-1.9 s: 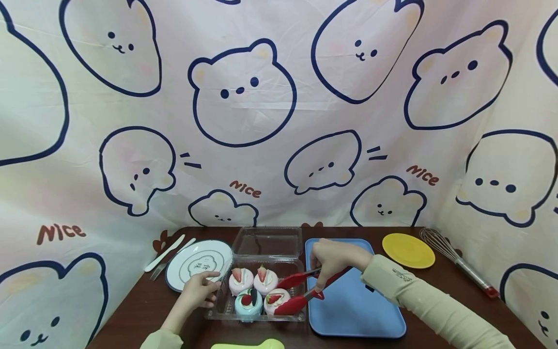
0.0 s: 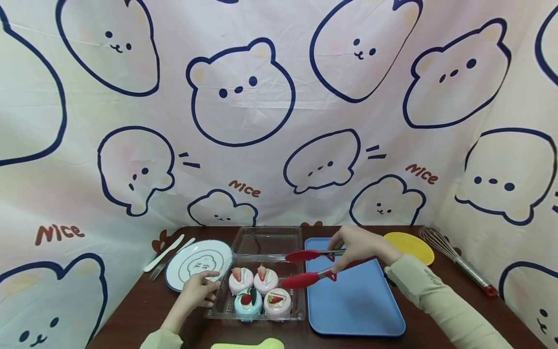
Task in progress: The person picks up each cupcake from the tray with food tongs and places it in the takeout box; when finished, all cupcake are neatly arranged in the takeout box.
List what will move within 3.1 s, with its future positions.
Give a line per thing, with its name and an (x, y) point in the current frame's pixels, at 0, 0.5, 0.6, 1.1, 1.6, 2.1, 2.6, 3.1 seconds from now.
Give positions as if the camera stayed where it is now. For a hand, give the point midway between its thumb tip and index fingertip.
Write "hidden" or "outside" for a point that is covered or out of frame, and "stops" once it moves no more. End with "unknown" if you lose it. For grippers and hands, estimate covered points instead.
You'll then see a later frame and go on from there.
red food tongs: (326, 264) (370, 244) (379, 244) (416, 257) (423, 272) stops
right hand: (324, 262) (373, 244) (382, 244) (417, 256) (429, 272) (428, 275) stops

